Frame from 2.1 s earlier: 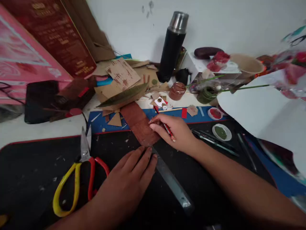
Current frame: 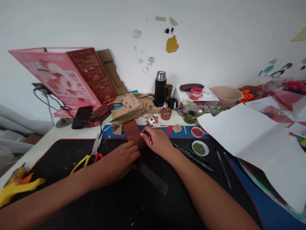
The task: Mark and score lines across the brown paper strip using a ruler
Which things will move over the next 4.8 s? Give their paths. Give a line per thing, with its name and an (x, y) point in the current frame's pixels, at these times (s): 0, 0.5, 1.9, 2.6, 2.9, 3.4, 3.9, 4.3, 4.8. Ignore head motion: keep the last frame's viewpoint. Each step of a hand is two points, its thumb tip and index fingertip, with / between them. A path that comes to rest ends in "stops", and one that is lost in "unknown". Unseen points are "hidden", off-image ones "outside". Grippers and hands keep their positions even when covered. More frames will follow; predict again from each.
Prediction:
red pencil: (150, 136) (150, 136) (150, 139) (150, 139) (149, 139) (145, 144) (146, 143) (148, 141) (147, 140)
metal ruler: (150, 175) (139, 154) (136, 149) (138, 148) (135, 149) (132, 150) (131, 150) (133, 149) (134, 148)
left hand: (134, 163)/(139, 161) (125, 157)/(124, 156) (127, 154)/(129, 149) (132, 151)/(134, 148) (131, 152)/(132, 143) (125, 153)/(125, 147) (121, 156)/(123, 152) (124, 154)/(126, 151) (130, 167)/(133, 158)
right hand: (142, 134)/(142, 134) (139, 135)/(140, 138) (140, 135)/(142, 137) (141, 136)/(144, 137) (140, 136)/(140, 135) (135, 142)/(134, 139) (137, 141)/(138, 140) (139, 139)/(142, 138) (139, 140)/(141, 138)

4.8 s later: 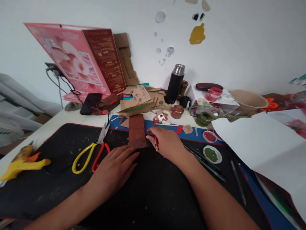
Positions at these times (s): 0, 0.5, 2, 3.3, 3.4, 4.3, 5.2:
left hand: (136, 163)/(140, 155) (133, 166)/(141, 155) (132, 165)/(138, 155) (133, 165)/(139, 154) (133, 165)/(139, 154) (136, 165)/(140, 156) (136, 173)/(142, 157)
right hand: (148, 136)/(149, 134) (146, 148)/(147, 137) (147, 145)/(147, 138) (148, 145)/(147, 137) (148, 145)/(147, 137) (149, 146)/(146, 136) (150, 144)/(148, 140)

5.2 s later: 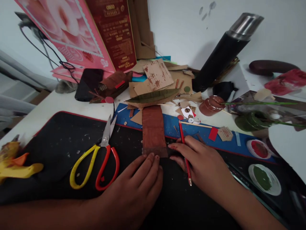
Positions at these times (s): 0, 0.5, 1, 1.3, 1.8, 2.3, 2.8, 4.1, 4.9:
left hand: (155, 197)/(162, 171) (156, 197)/(163, 171) (155, 199)/(164, 174) (155, 200)/(165, 176) (155, 203)/(165, 176) (155, 200)/(165, 175) (156, 200)/(165, 173) (154, 195)/(164, 173) (157, 191)/(164, 172)

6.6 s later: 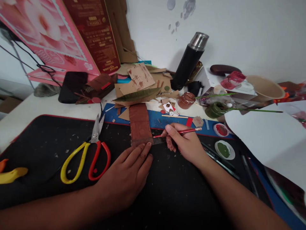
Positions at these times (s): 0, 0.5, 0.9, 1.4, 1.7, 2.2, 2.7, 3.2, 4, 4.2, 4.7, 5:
red pencil: (178, 132) (177, 133) (176, 134) (177, 134) (178, 132) (178, 133) (178, 134) (176, 134) (173, 134) (172, 135) (169, 138) (166, 140)
right hand: (165, 125)/(162, 136) (164, 126)/(162, 138) (164, 127)/(161, 138) (164, 127)/(162, 138) (166, 123)/(164, 135) (165, 126)/(162, 136) (164, 126)/(162, 137) (164, 127)/(160, 137) (162, 127)/(159, 137) (161, 129)/(160, 137) (162, 129)/(156, 141) (159, 134)/(155, 143)

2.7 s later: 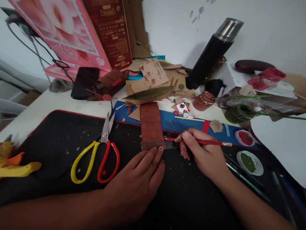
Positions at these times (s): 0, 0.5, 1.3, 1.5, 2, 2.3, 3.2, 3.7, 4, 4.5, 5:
red pencil: (197, 142) (196, 142) (192, 142) (190, 142) (187, 146) (184, 148) (178, 150) (176, 150) stops
left hand: (154, 184)/(163, 163) (155, 185)/(163, 163) (156, 185)/(164, 163) (156, 185)/(164, 163) (156, 182)/(164, 163) (156, 181)/(165, 162) (158, 178)/(166, 162) (159, 180)/(166, 161) stops
right hand: (181, 131)/(177, 143) (181, 133)/(175, 143) (179, 133)/(173, 143) (177, 134)/(175, 143) (180, 135)/(171, 147) (176, 140)/(169, 150) (171, 145)/(164, 152) (169, 144)/(162, 151) stops

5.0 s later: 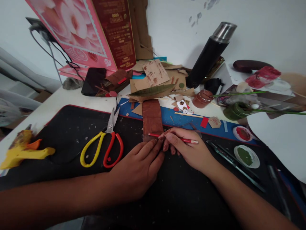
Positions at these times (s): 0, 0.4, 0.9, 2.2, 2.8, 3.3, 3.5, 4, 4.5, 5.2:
red pencil: (173, 139) (191, 130) (189, 131) (189, 132) (189, 131) (190, 133) (190, 133) (189, 132) (190, 132) (193, 130)
metal ruler: (155, 139) (161, 137) stops
right hand: (165, 132)/(161, 142) (186, 118)/(178, 132) (182, 118)/(177, 134) (183, 119)/(178, 133) (183, 120)/(173, 130) (182, 121)/(176, 136) (182, 121)/(175, 135) (180, 121)/(175, 135) (181, 120)/(177, 135) (184, 117)/(180, 133)

